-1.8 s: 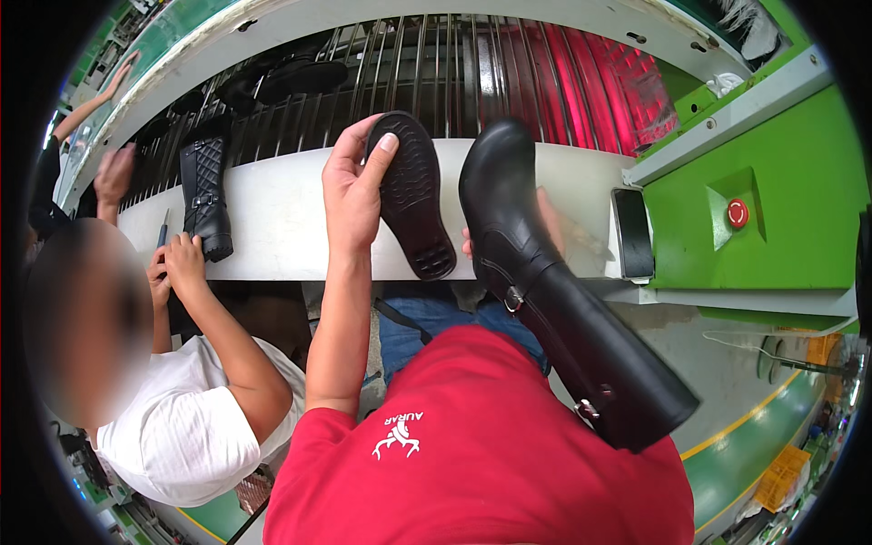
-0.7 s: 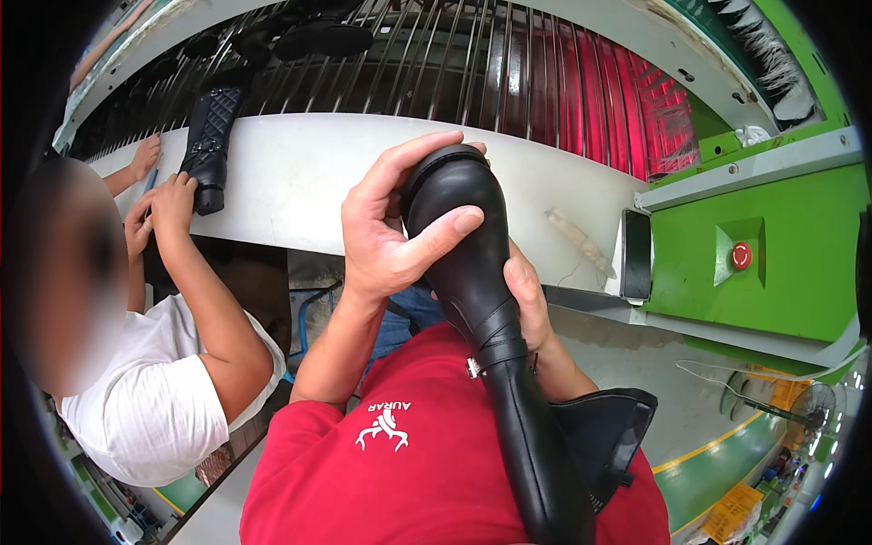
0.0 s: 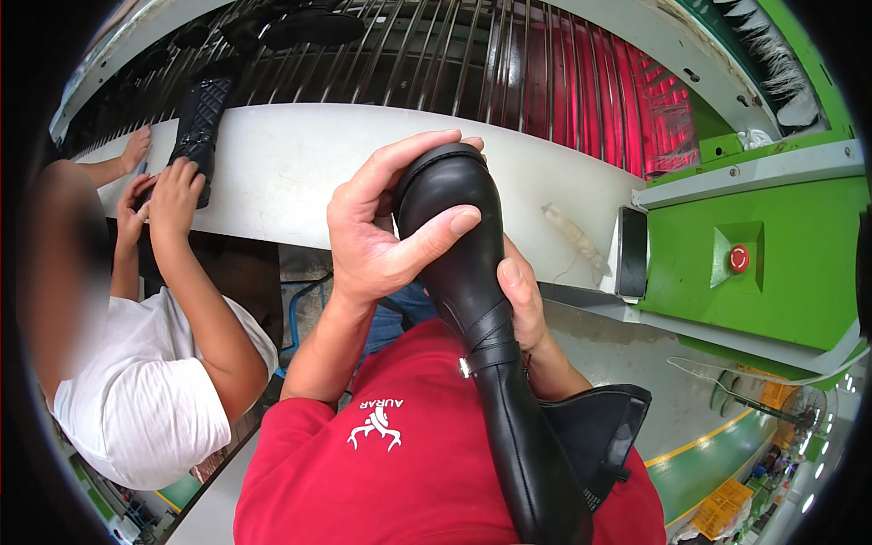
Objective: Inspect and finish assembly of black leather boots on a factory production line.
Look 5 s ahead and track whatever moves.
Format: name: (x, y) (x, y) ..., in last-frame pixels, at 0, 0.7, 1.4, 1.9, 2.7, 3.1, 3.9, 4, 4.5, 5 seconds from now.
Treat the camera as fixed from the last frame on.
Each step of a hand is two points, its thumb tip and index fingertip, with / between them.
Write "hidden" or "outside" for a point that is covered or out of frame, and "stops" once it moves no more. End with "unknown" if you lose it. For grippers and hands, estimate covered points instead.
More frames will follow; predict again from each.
black leather boot: (490, 343) (495, 350) (507, 364) (509, 372) (520, 369) (524, 363) (556, 280) (571, 274) (594, 228) (573, 203)
black rubber sole: (436, 155) (442, 165) (457, 195) (462, 206) (472, 200) (465, 194) (401, 153) (404, 160) (453, 179) (443, 193)
left hand: (468, 212)/(449, 131) (479, 226)/(456, 143) (492, 258)/(475, 165) (495, 278)/(470, 180) (500, 267)/(495, 171) (501, 246)/(497, 173) (483, 163)/(439, 100) (478, 176)/(435, 104) (460, 198)/(440, 134) (436, 171)/(424, 130)
right hand: (506, 260)/(452, 232) (510, 266)/(456, 236) (524, 285)/(470, 244) (524, 297)/(468, 249) (537, 290)/(470, 247) (536, 278)/(472, 240) (511, 279)/(546, 213) (517, 277)/(558, 224) (537, 259)/(554, 209) (531, 230)/(550, 184)

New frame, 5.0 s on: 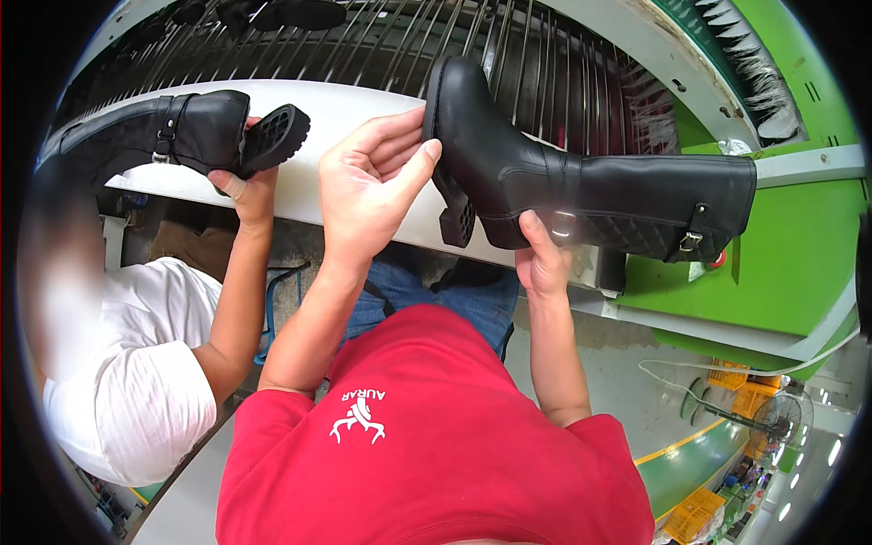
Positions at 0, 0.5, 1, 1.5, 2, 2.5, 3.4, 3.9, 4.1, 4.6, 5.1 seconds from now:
black leather boot: (561, 191) (555, 196) (545, 182) (537, 187) (511, 192) (535, 209) (569, 207) (566, 224) (556, 203) (546, 181) (554, 172)
black rubber sole: (440, 170) (439, 165) (435, 183) (419, 222) (415, 278) (425, 301) (489, 261) (483, 274) (471, 256) (450, 214) (461, 196)
left hand: (436, 148)/(427, 109) (426, 143)/(424, 111) (416, 129)/(398, 76) (394, 188)/(386, 106) (365, 264)/(384, 179) (379, 307)/(410, 206) (297, 145)/(269, 107) (216, 107)/(187, 88) (140, 94)/(99, 114) (346, 138)/(323, 120) (384, 153)/(374, 140)
right hand: (518, 217)/(538, 176) (504, 215)/(525, 180) (534, 213)/(498, 180) (538, 227)/(497, 190) (532, 215)/(502, 191) (567, 234)/(527, 205) (581, 237)/(557, 209) (572, 255)/(553, 220) (559, 238)/(538, 213) (552, 210)/(525, 189) (558, 198)/(520, 178)

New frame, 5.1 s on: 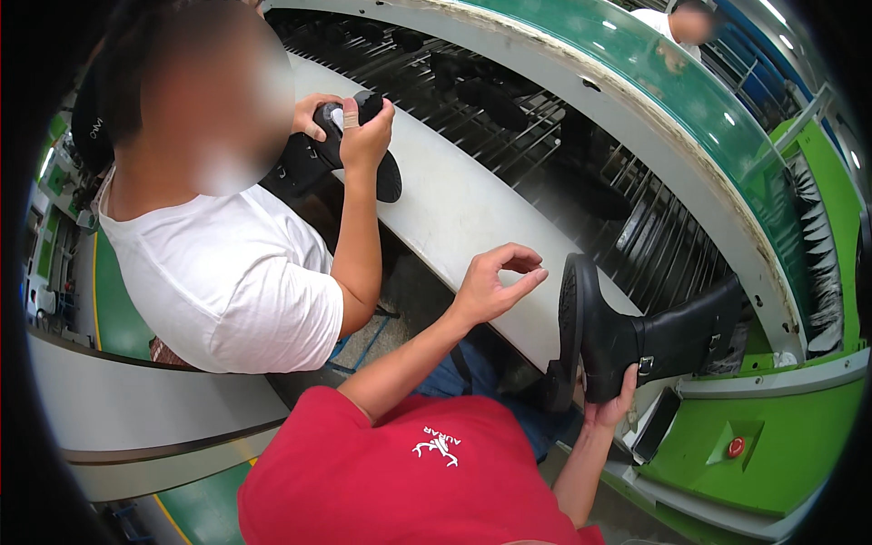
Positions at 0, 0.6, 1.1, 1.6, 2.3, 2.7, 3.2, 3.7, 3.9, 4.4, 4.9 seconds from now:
black leather boot: (643, 345) (639, 338) (635, 334) (633, 328) (629, 332) (630, 333) (632, 334) (633, 341) (638, 357) (636, 400) (601, 410)
black rubber sole: (568, 334) (566, 322) (563, 323) (563, 323) (561, 324) (560, 326) (559, 325) (559, 327) (560, 334) (557, 333) (599, 306)
left hand: (541, 275)/(537, 261) (539, 278)/(535, 270) (532, 279)/(527, 272) (343, 155)/(356, 160) (518, 285)/(509, 291) (520, 288)/(510, 294) (523, 294)/(511, 298) (525, 293)/(515, 297) (531, 273)/(536, 268) (558, 293)/(572, 275) (557, 337)/(560, 290)
right hand: (638, 367)/(616, 340) (631, 353)/(618, 336) (631, 343)/(621, 332) (628, 336)/(612, 327) (623, 344)/(617, 335) (622, 343)/(616, 332) (626, 345)/(616, 334) (628, 354)/(614, 339) (631, 378)/(613, 353) (587, 420)/(619, 387) (595, 396)/(613, 383)

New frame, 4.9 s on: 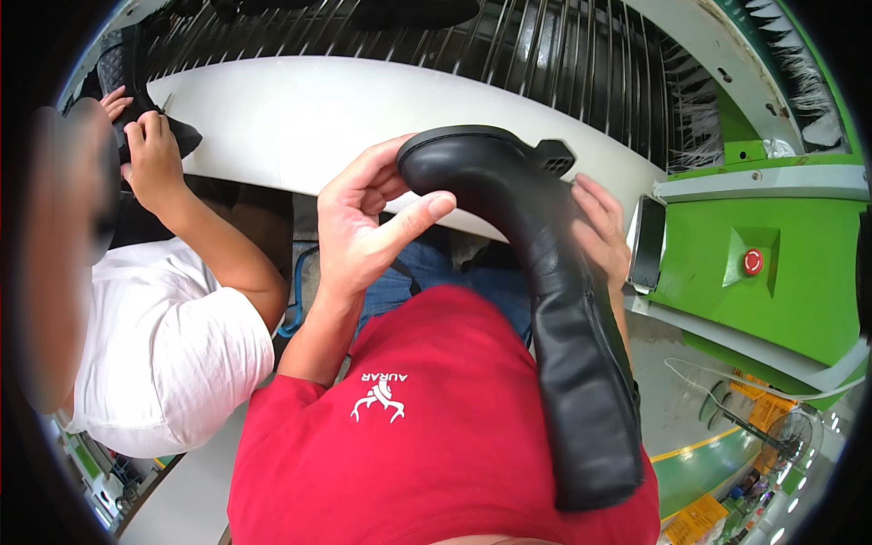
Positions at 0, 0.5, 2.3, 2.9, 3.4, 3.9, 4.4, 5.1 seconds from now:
black leather boot: (559, 266) (536, 262) (564, 170) (536, 191) (476, 197) (436, 147) (463, 166) (450, 196)
black rubber sole: (490, 136) (491, 183) (464, 115) (438, 277) (453, 307) (443, 239) (468, 242) (478, 269)
left hand: (449, 202)/(429, 140) (434, 243)/(429, 196) (403, 221)/(389, 153) (464, 227)/(450, 212) (476, 192)/(471, 179) (444, 104)/(438, 103) (447, 120)/(446, 96) (450, 311)/(454, 284)
right hand: (552, 241)/(564, 223) (551, 244)/(531, 251) (592, 161)/(564, 123) (504, 162)/(486, 153) (492, 168)/(486, 140) (515, 120)/(510, 119) (529, 253)/(540, 225) (524, 244)/(509, 194)

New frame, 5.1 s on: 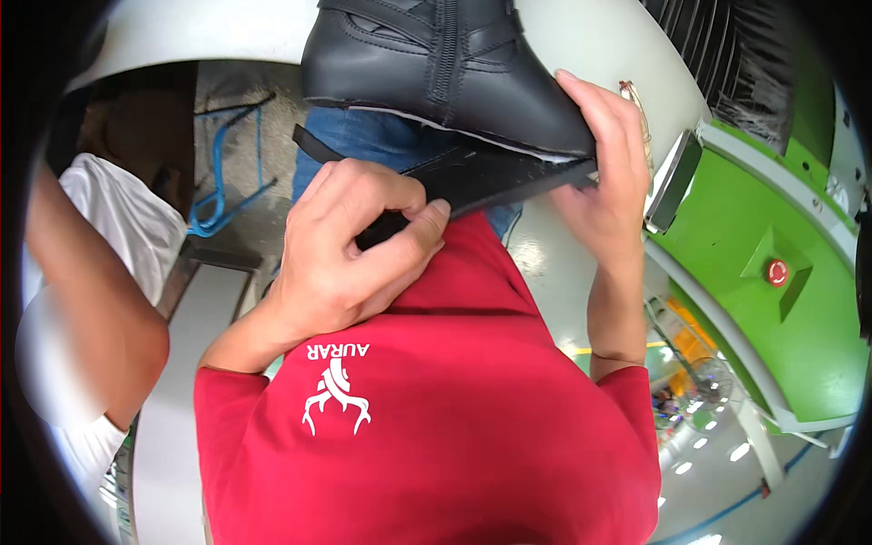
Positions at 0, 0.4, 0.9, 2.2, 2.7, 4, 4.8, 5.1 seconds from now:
black leather boot: (436, 54) (459, 69) (456, 77) outside outside outside outside outside
black rubber sole: (470, 184) (480, 206) (508, 198) (475, 78) (513, 102) (522, 99) (512, 82) (507, 80)
left hand: (416, 240)/(430, 210) (430, 263)/(444, 235) (438, 246)/(426, 249) (429, 62)/(476, 46) (471, 88)/(509, 72) (490, 99)/(526, 71) (479, 84)/(496, 62) (474, 87)/(493, 56)
right hand: (540, 149)/(553, 76) (546, 153)/(573, 86) (550, 150)/(578, 87) (499, 100)/(515, 84) (531, 115)/(561, 83) (537, 114)/(561, 92) (536, 102)/(556, 84) (527, 102)/(549, 76)

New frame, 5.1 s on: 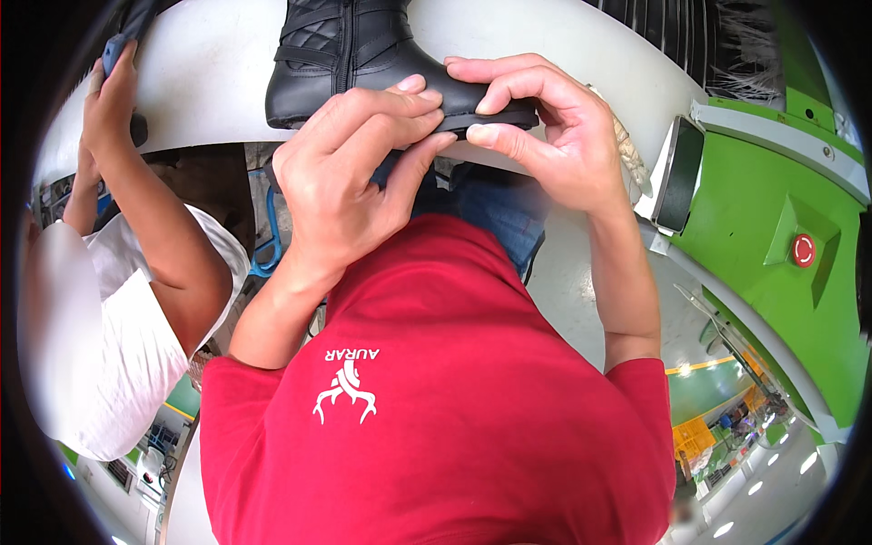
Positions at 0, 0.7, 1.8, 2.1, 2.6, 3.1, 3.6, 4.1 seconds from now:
black leather boot: (347, 48) (348, 38) (350, 17) (350, 16) (352, 25) (350, 39) (348, 47) (348, 21)
black rubber sole: (452, 124) (419, 143) (411, 127) (417, 125) (421, 133) (412, 149) (411, 157) (395, 135)
left hand: (432, 135)/(431, 110) (413, 161)/(381, 129) (403, 141)/(380, 117) (404, 136)/(387, 112) (400, 153)/(384, 135) (392, 168)/(373, 152) (392, 172)/(373, 153) (373, 149)/(363, 128)
right hand: (476, 136)/(486, 110) (467, 168)/(472, 56) (447, 138)/(463, 118) (455, 142)/(477, 96) (446, 150)/(459, 87) (453, 167)/(458, 98) (480, 183)/(467, 108) (436, 160)/(443, 95)

